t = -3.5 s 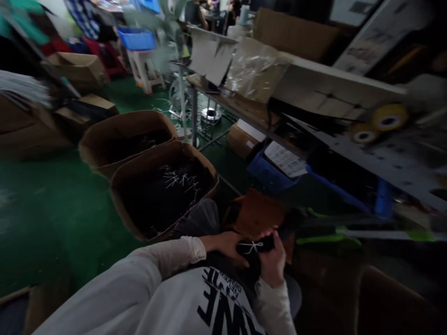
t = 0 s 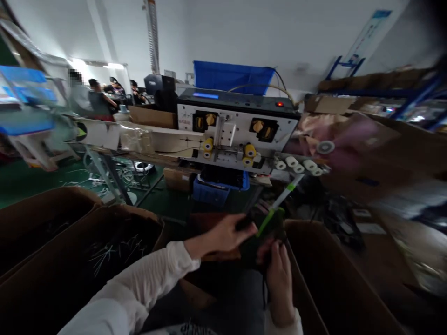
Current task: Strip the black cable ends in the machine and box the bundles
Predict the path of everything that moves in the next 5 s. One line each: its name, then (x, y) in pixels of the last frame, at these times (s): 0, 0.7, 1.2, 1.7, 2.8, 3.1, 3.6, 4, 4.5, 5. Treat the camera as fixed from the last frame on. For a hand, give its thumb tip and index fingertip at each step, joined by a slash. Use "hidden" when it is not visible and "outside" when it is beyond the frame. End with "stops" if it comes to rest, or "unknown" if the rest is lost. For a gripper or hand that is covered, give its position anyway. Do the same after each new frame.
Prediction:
loose bundle of stripped black cables: (257, 237) (220, 206) (226, 166) (203, 175) (200, 237) (196, 236) (179, 231) (172, 212) (164, 231) (156, 242)
left hand: (256, 233)/(253, 234) (233, 200)/(229, 207) (252, 132)/(247, 149) (194, 129)/(196, 142) (165, 224)/(166, 225) (158, 229)/(160, 228) (154, 211)/(158, 210) (173, 194)/(176, 204) (162, 205)/(170, 207) (151, 220)/(159, 224)
right hand: (270, 243)/(263, 246) (222, 222)/(227, 215) (206, 225)/(208, 217) (206, 234)/(205, 231) (233, 243)/(231, 238) (227, 231)/(222, 218) (206, 207)/(200, 202) (169, 191)/(169, 168) (180, 176)/(182, 171) (192, 152)/(194, 158)

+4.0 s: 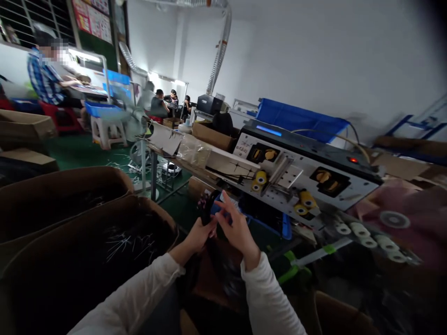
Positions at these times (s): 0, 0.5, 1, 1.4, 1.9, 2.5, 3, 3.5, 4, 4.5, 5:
loose bundle of stripped black cables: (215, 237) (200, 253) (188, 261) (185, 258) (183, 259) (185, 255) (199, 269) (210, 257) (260, 201) (286, 204) (260, 196)
left hand: (218, 216)/(217, 227) (204, 224)/(209, 228) (189, 235)/(193, 240) (185, 234)/(191, 239) (184, 234)/(190, 235) (194, 227)/(199, 230) (211, 237)/(215, 240) (223, 227)/(218, 239) (288, 174)/(284, 192) (346, 182)/(323, 197) (295, 202)/(288, 203)
right hand: (219, 214)/(225, 191) (228, 200)/(228, 194) (241, 177)/(241, 183) (238, 182)/(238, 184) (240, 174)/(239, 176) (214, 235)/(206, 240) (212, 229)/(209, 231) (226, 226)/(223, 218) (213, 247)/(216, 244) (228, 254)/(226, 254) (233, 258)/(231, 260)

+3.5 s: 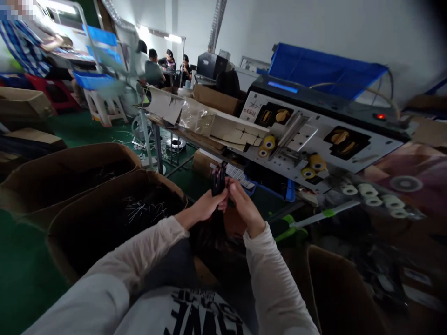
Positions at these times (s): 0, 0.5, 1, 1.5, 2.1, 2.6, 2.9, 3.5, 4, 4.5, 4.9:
loose bundle of stripped black cables: (217, 214) (266, 164) (293, 166) (266, 160) (227, 172) (183, 194) (166, 263) (204, 249) (200, 242) (196, 241) (192, 240)
left hand: (229, 188)/(224, 199) (300, 129)/(293, 150) (369, 128)/(338, 149) (304, 158)/(297, 160) (255, 152)/(249, 159) (148, 159)/(156, 170) (130, 222)/(133, 227) (228, 243)/(224, 245) (221, 235)/(217, 238) (213, 229)/(210, 235) (204, 229)/(203, 236)
right hand: (232, 188)/(228, 182) (219, 209)/(222, 207) (233, 215)/(231, 215) (237, 219)/(235, 221) (240, 220)/(240, 220) (239, 235)/(237, 228) (233, 253)/(233, 259) (228, 233)/(224, 216) (222, 216)/(223, 202) (235, 184)/(236, 176) (244, 148)/(244, 151)

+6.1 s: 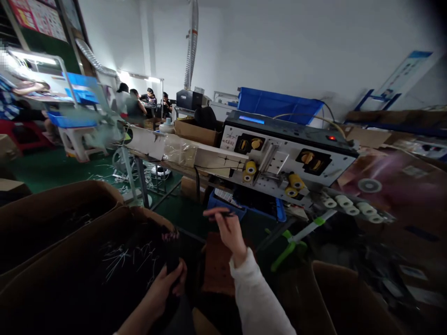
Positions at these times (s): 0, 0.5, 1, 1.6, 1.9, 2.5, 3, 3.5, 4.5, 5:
loose bundle of stripped black cables: (172, 279) (193, 292) (195, 291) (191, 290) (186, 291) (186, 286) (183, 286) (182, 287) (188, 286) (188, 290)
left hand: (183, 263)/(185, 270) (205, 261)/(211, 267) (205, 268)/(210, 272) (202, 274)/(206, 277) (198, 275)/(200, 280) (195, 276)/(198, 280) (195, 276)/(198, 280) (193, 275)/(196, 277) (202, 263)/(205, 268) (203, 273)/(209, 273)
right hand: (218, 212)/(209, 212) (205, 246)/(202, 250) (205, 248)/(202, 228) (221, 194)/(222, 191) (221, 172)/(224, 180) (237, 179)/(234, 182) (231, 171)/(229, 171) unknown

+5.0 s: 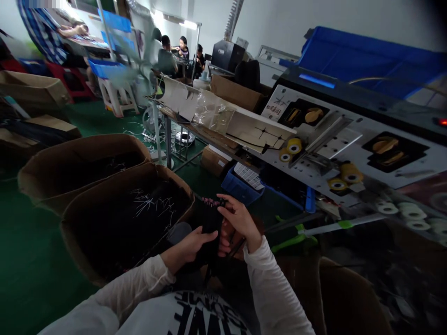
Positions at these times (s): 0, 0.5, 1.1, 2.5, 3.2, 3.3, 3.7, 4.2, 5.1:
loose bundle of stripped black cables: (204, 242) (215, 249) (214, 248) (205, 242) (195, 231) (196, 231) (209, 239) (210, 241) (208, 245)
left hand: (219, 233)/(224, 235) (225, 252)/(227, 256) (225, 251)/(225, 255) (216, 244)/(217, 249) (207, 228)/(208, 231) (209, 224)/(209, 226) (222, 230)/(222, 231) (221, 235)/(222, 242) (220, 241)/(221, 245)
right hand: (221, 207)/(217, 195) (226, 220)/(226, 206) (238, 235)/(233, 232) (269, 147)/(264, 148) (242, 205)/(234, 207) (234, 224)/(231, 231) (224, 215)/(226, 225) (225, 210)/(224, 196) (233, 203)/(230, 194)

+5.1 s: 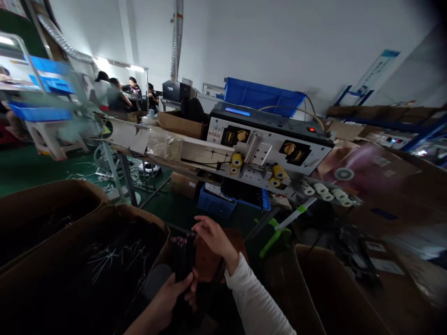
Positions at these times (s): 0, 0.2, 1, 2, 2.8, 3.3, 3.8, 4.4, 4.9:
loose bundle of stripped black cables: (182, 284) (181, 282) (176, 279) (174, 258) (189, 260) (192, 304) (187, 306) (161, 275) (154, 269)
left hand: (194, 274)/(196, 277) (193, 273)/(196, 276) (188, 273)/(191, 277) (185, 245)/(187, 246) (199, 251)/(202, 251) (201, 295)/(210, 299) (192, 303)/(204, 308) (163, 265)/(174, 270) (154, 260)/(165, 264)
right hand: (198, 227)/(195, 218) (212, 197)/(209, 192) (216, 170)/(216, 170) (192, 236)/(188, 235) (294, 135)/(294, 117) unknown

